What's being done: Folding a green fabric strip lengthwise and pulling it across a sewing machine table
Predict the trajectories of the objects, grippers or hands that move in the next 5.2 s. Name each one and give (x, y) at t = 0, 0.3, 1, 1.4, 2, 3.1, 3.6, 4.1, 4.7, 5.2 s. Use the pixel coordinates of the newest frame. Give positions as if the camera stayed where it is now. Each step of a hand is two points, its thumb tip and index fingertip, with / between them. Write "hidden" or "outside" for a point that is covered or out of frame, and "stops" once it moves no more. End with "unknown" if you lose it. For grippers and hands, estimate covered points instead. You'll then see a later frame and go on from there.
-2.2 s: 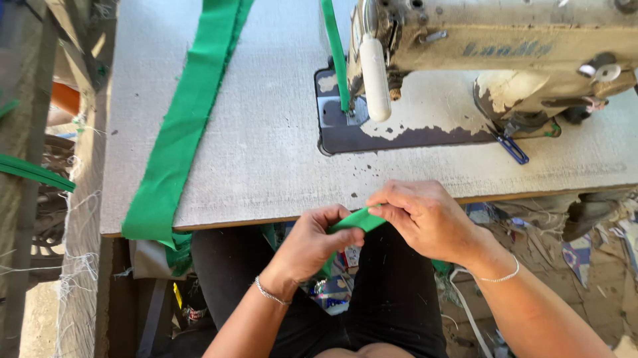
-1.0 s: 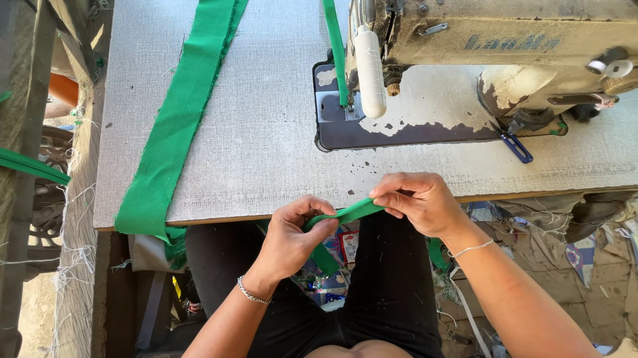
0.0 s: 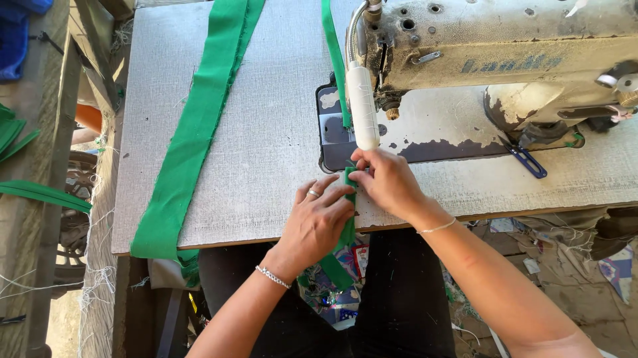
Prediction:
green fabric strip: (347, 227) (348, 225) (356, 214) (357, 212) (357, 217) (362, 238) (367, 251) (368, 252) (368, 266) (364, 256)
left hand: (355, 211)/(351, 211) (353, 211)/(350, 189) (353, 167)/(348, 144) (355, 160)/(350, 135) (349, 267)/(340, 256) (361, 294)/(356, 281) (361, 292)/(359, 293) (364, 295)/(362, 303) (360, 303)/(361, 314) (359, 307)/(360, 305)
right hand: (352, 173)/(356, 159) (357, 193)/(357, 190) (371, 161)/(373, 160) (368, 160)/(373, 151) (360, 251)/(365, 238) (386, 255)/(356, 265) (383, 270)/(374, 310) (375, 286)/(372, 283) (387, 289)/(381, 305) (368, 308)/(373, 320)

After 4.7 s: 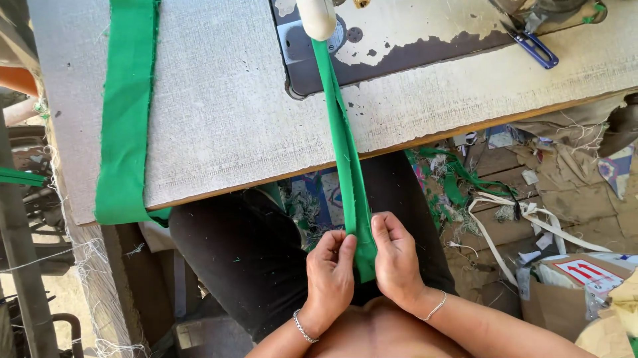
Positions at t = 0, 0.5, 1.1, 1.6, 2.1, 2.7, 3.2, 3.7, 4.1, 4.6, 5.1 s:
green fabric strip: (356, 199) (348, 189) (341, 188) (339, 188) (337, 174) (350, 179) (347, 160) (344, 159) (345, 174) (342, 170) (337, 144)
left hand: (351, 237)/(352, 248) (347, 241)/(348, 239) (344, 245)/(347, 238) (339, 250)/(343, 239) (350, 264)/(347, 268) (342, 191)/(349, 179) (337, 94)/(329, 70) (348, 213)/(356, 184) (340, 160)/(345, 123) (333, 134)/(342, 104) (330, 106)/(336, 79)
right hand: (377, 219)/(373, 236) (359, 241)/(365, 251) (352, 246)/(352, 249) (351, 247)/(350, 252) (350, 259)/(343, 244) (365, 251)/(369, 254) (374, 261)/(365, 255) (366, 257)/(357, 250) (371, 262)/(358, 257) (365, 259)/(353, 255) (356, 223)/(348, 220)

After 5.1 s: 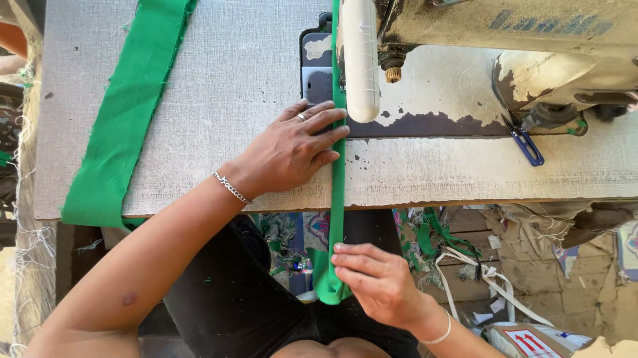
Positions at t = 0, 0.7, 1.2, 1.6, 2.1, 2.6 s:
green fabric strip: (338, 194) (342, 198) (346, 160) (347, 198) (342, 186) (340, 200)
left hand: (338, 155)/(348, 130) (327, 185)/(334, 185) (359, 219)/(364, 197) (337, 160)/(355, 137) (335, 265)/(352, 230) (334, 55)/(326, 59)
right hand: (342, 278)/(334, 273) (347, 264)/(337, 260) (345, 276)/(336, 273) (345, 278)/(336, 271) (343, 280)/(333, 272) (342, 284)/(337, 278)

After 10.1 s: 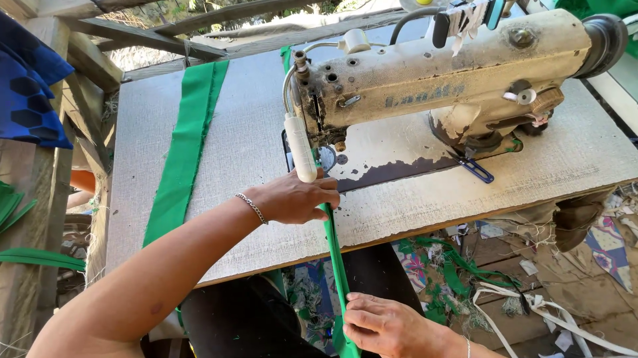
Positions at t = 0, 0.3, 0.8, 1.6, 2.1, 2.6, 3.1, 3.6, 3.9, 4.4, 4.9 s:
green fabric strip: (334, 244) (335, 246) (338, 245) (332, 241) (333, 242) (337, 235) (331, 214) (337, 242) (335, 246) (326, 232) (327, 228)
left hand: (326, 220)/(329, 210) (326, 218)/(325, 213) (335, 208)/(336, 192) (344, 300)/(334, 282) (328, 266)/(325, 259) (326, 198)/(328, 181) (344, 264)/(345, 243) (334, 250)/(336, 228) (331, 249)/(336, 229) (326, 220)/(327, 202) (312, 262)/(317, 263)
right hand: (348, 338)/(348, 332) (353, 335)/(349, 331) (356, 333)/(347, 328) (359, 341)/(348, 338) (354, 335)/(346, 334) (347, 354)/(360, 353) (363, 345)/(353, 339) (356, 335)/(349, 334) (356, 339)/(345, 336) (344, 321)/(338, 320) (346, 316)/(340, 314)

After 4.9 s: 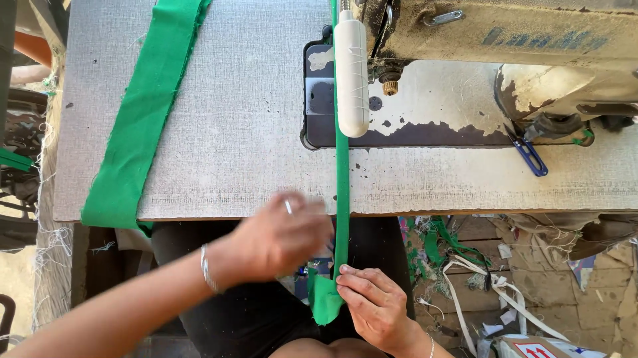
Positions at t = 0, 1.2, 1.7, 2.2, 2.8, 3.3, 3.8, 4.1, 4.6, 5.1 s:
green fabric strip: (342, 189) (345, 193) (337, 207) (333, 180) (346, 156) (349, 154) (344, 150) (342, 161) (339, 182) (343, 194)
left hand: (320, 231)/(325, 231) outside unknown
right hand: (344, 293)/(336, 289) (344, 221)/(342, 220) (353, 164)/(344, 169) (349, 160)/(345, 151) (366, 255)/(372, 236) (367, 264)/(336, 276) (344, 284)/(347, 268) (348, 297)/(347, 286) (341, 308)/(341, 306) (339, 312)/(342, 325)

